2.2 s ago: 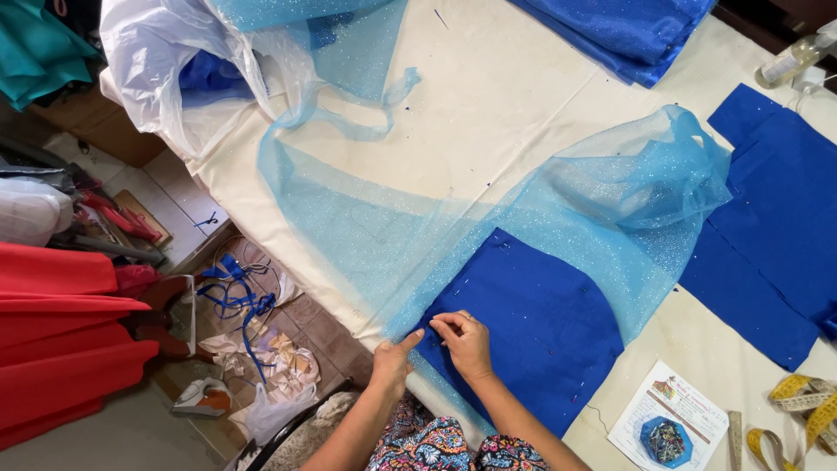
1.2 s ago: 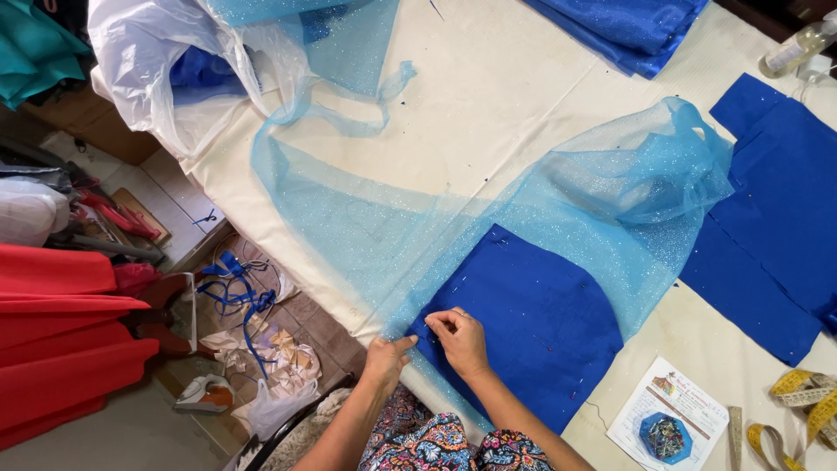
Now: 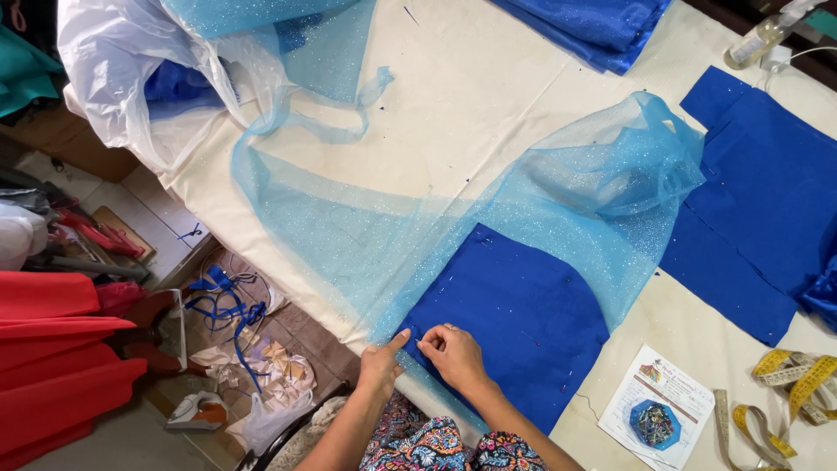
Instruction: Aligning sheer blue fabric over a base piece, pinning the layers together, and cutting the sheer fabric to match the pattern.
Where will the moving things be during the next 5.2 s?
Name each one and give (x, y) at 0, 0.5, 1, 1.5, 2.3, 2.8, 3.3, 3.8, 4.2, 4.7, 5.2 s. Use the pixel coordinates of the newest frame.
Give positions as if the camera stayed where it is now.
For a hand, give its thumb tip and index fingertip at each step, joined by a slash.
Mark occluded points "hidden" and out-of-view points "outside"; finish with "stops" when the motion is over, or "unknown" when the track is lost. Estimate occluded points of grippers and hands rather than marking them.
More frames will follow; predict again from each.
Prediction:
left hand: (410, 330)/(396, 342) (410, 330)/(399, 340) (410, 321)/(392, 328) (421, 318)/(382, 319) (438, 311)/(423, 305) (447, 284)/(436, 293) (446, 282)/(424, 287) (451, 278)/(432, 285) (449, 286)/(440, 289) (451, 289)/(445, 289) (453, 286)/(447, 288)
right hand: (419, 342)/(425, 349) (463, 336)/(465, 338) (467, 277)/(458, 278) (461, 275)/(453, 274) (455, 278)/(459, 273) (463, 270)/(464, 265) (460, 271)/(463, 267) (454, 272)/(456, 273) (459, 267)/(459, 272) stops

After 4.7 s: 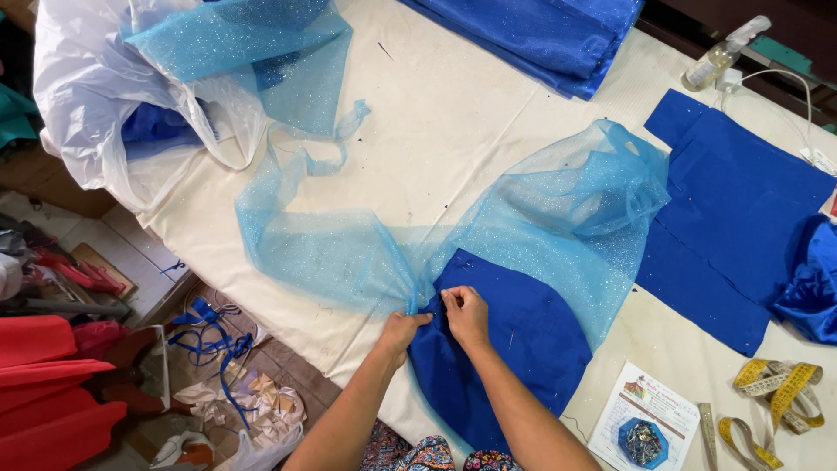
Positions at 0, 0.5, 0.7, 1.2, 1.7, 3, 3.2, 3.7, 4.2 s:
royal blue curved pattern piece: (502, 348) (501, 349) (501, 349) (501, 351) (492, 353) (487, 350) stops
left hand: (436, 314)/(430, 314) (437, 311)/(431, 312) (439, 308)/(433, 312) (436, 307)/(425, 313) (397, 341)/(361, 339) (294, 284)/(283, 274) (222, 329)/(238, 330) (512, 326)/(511, 289) (515, 316)/(506, 276)
right hand: (445, 290)/(445, 297) (443, 288)/(440, 300) (437, 306)/(448, 298) (441, 317)/(444, 328) (457, 318)/(473, 289) (438, 435)/(447, 374) (442, 456)/(437, 416) (529, 318)/(561, 291) (606, 312)/(612, 299)

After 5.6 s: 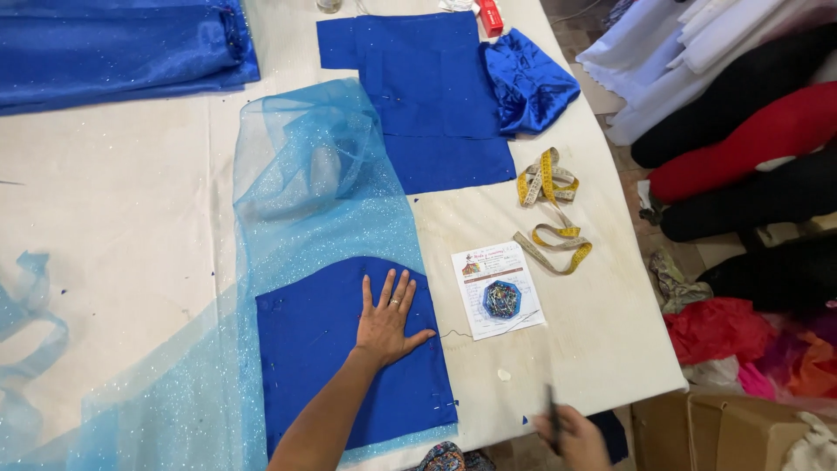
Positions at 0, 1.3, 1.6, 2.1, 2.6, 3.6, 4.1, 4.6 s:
black-handled scissors: (553, 416) (485, 261) (477, 263) (453, 283) (453, 285) (447, 282) (440, 278) (440, 277)
left hand: (435, 334)/(415, 280) (402, 311)/(382, 266) stops
right hand: (536, 423)/(539, 414) (488, 287)/(508, 277) (502, 295)/(507, 267) (458, 298)/(473, 308) (457, 301)/(475, 308) (451, 300)/(465, 308) (446, 296)/(463, 302) (448, 295)/(467, 299)

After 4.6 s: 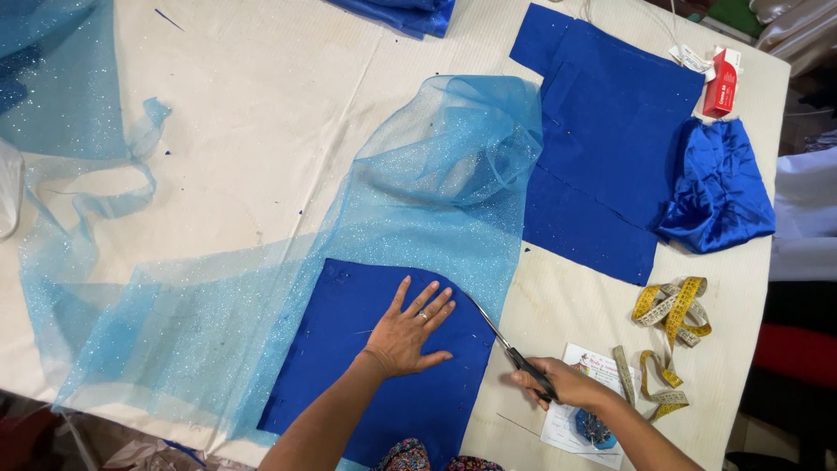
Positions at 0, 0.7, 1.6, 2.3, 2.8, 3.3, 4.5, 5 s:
black-handled scissors: (511, 352) (506, 339) (499, 318) (495, 304) (488, 293) (477, 284) (453, 276) (441, 274)
right hand: (510, 376)/(524, 389) (506, 361)/(508, 372) (498, 341)/(508, 347) (495, 327)/(506, 327) (491, 317)/(509, 311) (482, 308)/(502, 300) (461, 302)/(480, 289) (446, 300)/(466, 286)

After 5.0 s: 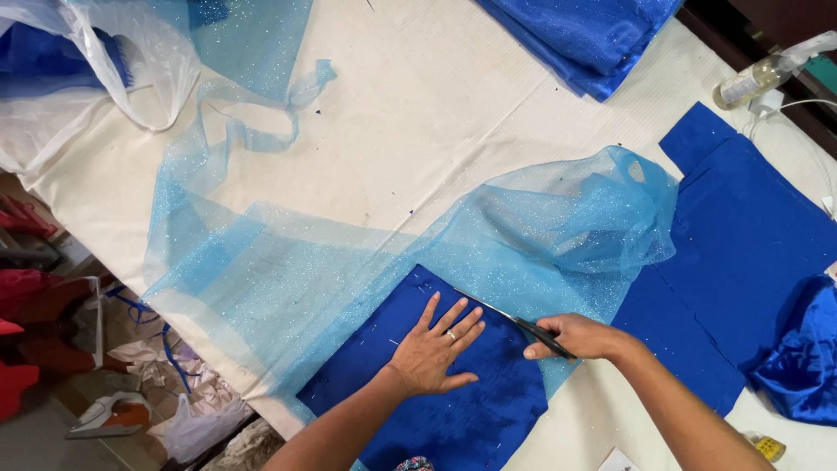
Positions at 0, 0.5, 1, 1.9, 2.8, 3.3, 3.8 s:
black-handled scissors: (526, 326) (514, 321) (500, 317) (485, 309) (460, 296) (451, 291) (445, 286)
right hand: (523, 354)/(546, 348) (511, 349)/(532, 347) (500, 343)/(521, 341) (480, 333)/(505, 335) (454, 319)/(475, 325) (441, 312)/(466, 319) (430, 307)/(444, 315)

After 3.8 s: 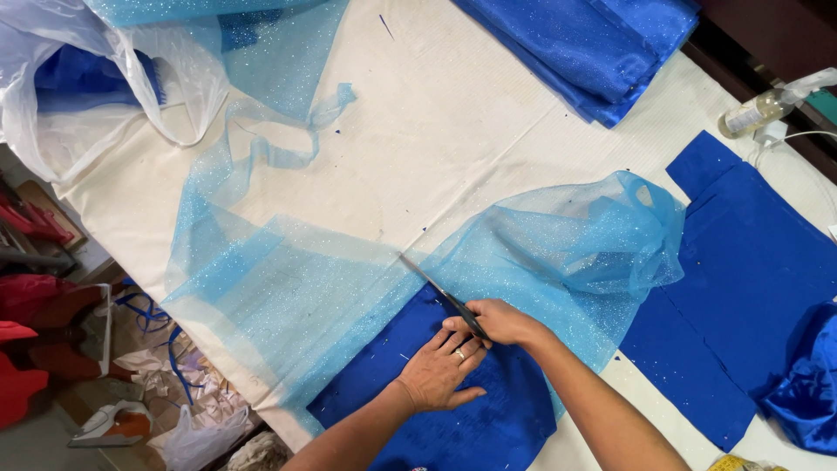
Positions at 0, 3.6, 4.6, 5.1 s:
black-handled scissors: (456, 304) outside outside outside
left hand: (487, 392)/(487, 345) (201, 196)/(201, 181) outside outside
right hand: (442, 324)/(455, 332) outside outside outside

